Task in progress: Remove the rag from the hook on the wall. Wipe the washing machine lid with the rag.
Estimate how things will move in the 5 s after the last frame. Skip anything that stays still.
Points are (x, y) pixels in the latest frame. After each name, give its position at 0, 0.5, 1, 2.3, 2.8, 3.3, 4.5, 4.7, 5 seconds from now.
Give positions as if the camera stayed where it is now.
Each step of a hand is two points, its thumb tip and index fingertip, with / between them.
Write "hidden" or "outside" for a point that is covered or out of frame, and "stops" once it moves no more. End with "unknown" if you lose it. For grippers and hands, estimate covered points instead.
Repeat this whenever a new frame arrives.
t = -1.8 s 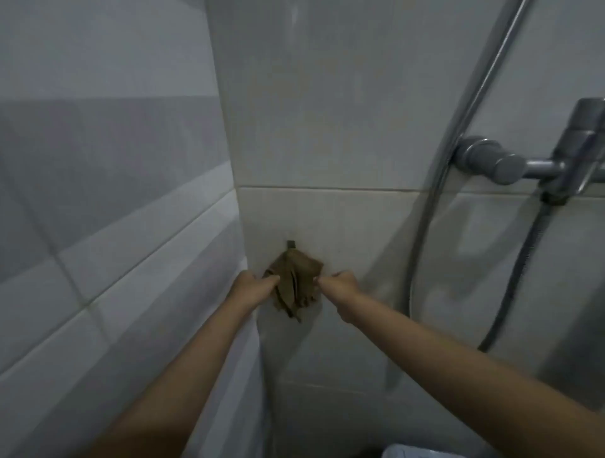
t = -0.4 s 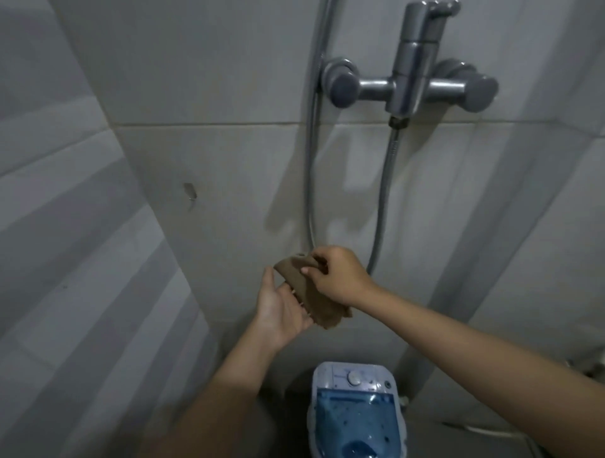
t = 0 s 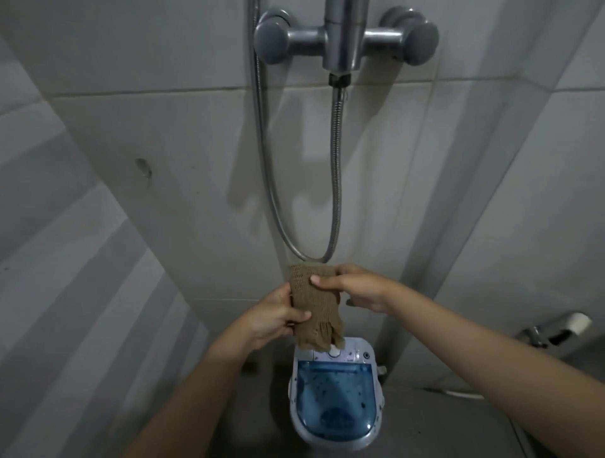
brown rag: (315, 306) (320, 310) (322, 340) (306, 340) (289, 375) (291, 413) (307, 343) (309, 344) (307, 357)
left hand: (313, 316)/(318, 286) (313, 315)/(319, 310) (316, 333)/(320, 330) (296, 444)/(286, 381) (304, 436)/(291, 377) (301, 441)/(289, 380) (305, 438)/(295, 379) stops
right hand: (308, 282)/(308, 285) (325, 309)/(319, 298) (335, 340)/(320, 331) (314, 345)/(312, 339) (300, 377)/(290, 366) (299, 416)/(286, 403) (317, 350)/(309, 339) (318, 351)/(309, 335) (319, 364)/(305, 349)

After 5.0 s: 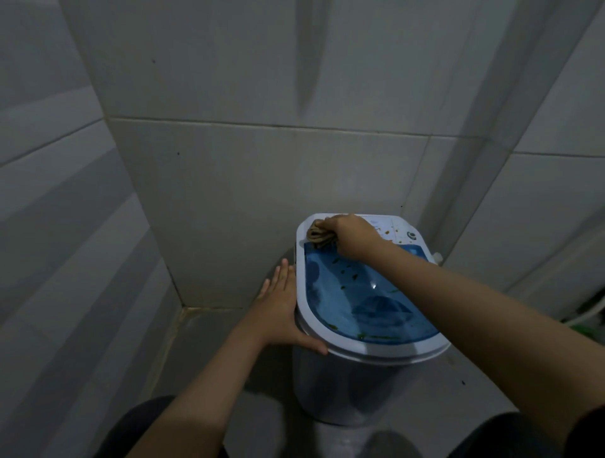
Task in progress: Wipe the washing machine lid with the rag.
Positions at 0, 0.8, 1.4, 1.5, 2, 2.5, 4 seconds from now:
brown rag: (320, 234) (334, 220) (346, 209) (349, 216) (356, 228) (360, 216) (401, 227)
right hand: (342, 242)/(316, 222) (348, 227)/(334, 214) (361, 211)/(345, 201) (359, 219)/(348, 211) (372, 234)/(351, 215) (368, 222)/(356, 206) (411, 237)/(395, 216)

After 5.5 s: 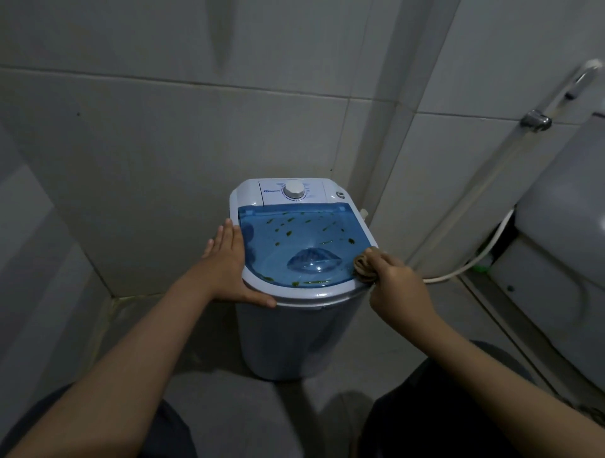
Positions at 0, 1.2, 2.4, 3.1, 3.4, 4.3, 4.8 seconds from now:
brown rag: (365, 268) (277, 209) (278, 245) (289, 202) (303, 220) (315, 192) (336, 227)
left hand: (278, 304)/(238, 221) (279, 297)/(240, 217) (293, 285)/(247, 214) stops
right hand: (379, 286)/(365, 252) (296, 219)/(273, 201) (292, 246)/(265, 231) (307, 206)/(282, 193) (324, 225)/(294, 208) (330, 197)/(311, 183) (352, 234)/(328, 213)

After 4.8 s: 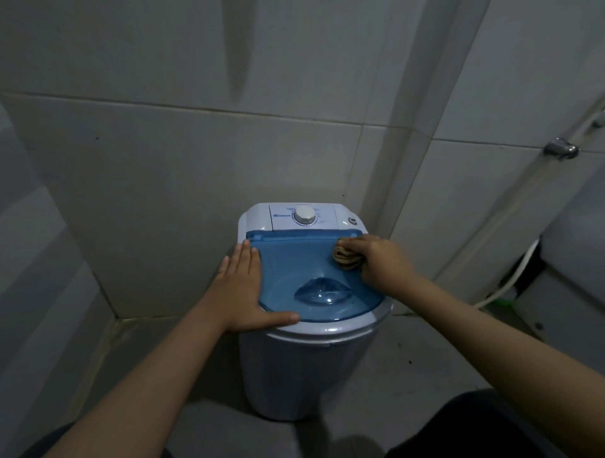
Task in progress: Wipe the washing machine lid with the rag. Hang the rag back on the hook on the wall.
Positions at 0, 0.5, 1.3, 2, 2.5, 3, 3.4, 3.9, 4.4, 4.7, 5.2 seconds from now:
brown rag: (347, 255) (330, 293) (300, 246) (357, 280) (341, 234) (357, 285) (316, 290) (271, 239) (306, 295) (310, 246) (305, 180)
left hand: (298, 317)/(258, 243) (299, 317)/(258, 242) (299, 317)/(257, 243) (299, 317)/(258, 242) (298, 317)/(257, 242) (299, 317)/(258, 243) (298, 318)/(257, 242) (298, 316)/(257, 241) (304, 319)/(258, 235) (308, 253)/(301, 231) (291, 174)/(291, 158)
right hand: (364, 264)/(339, 240) (344, 308)/(341, 292) (317, 252)/(300, 240) (382, 279)/(346, 272) (356, 239)/(339, 224) (372, 299)/(353, 274) (333, 305)/(312, 294) (291, 242)/(270, 233) (326, 291)/(292, 283) (314, 247)/(307, 232) (311, 158)/(302, 168)

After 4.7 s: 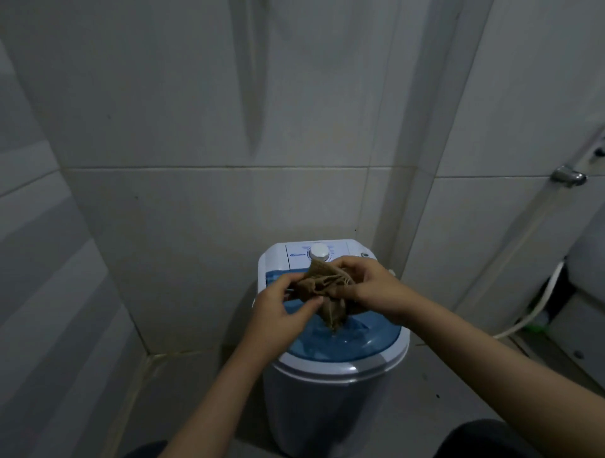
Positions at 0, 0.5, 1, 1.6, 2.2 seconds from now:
brown rag: (324, 291) (317, 225) outside outside outside
left hand: (323, 298)/(315, 276) (304, 221)/(304, 207) outside outside outside
right hand: (328, 291)/(321, 277) (322, 205)/(314, 214) outside outside outside

